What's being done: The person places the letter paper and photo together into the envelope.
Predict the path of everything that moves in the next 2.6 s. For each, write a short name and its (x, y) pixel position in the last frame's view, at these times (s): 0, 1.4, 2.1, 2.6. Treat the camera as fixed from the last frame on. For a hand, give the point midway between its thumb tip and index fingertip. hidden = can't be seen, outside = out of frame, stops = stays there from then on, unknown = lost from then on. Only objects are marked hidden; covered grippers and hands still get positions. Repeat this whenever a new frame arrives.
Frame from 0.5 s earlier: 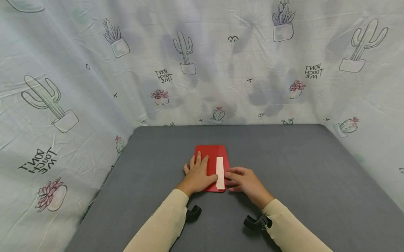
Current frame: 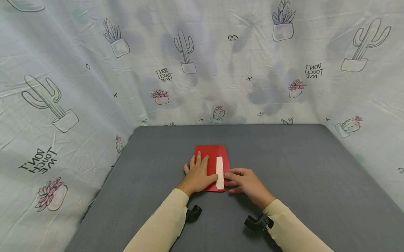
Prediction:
pale folded letter paper with photo: (220, 173) (217, 173) (216, 183) hidden

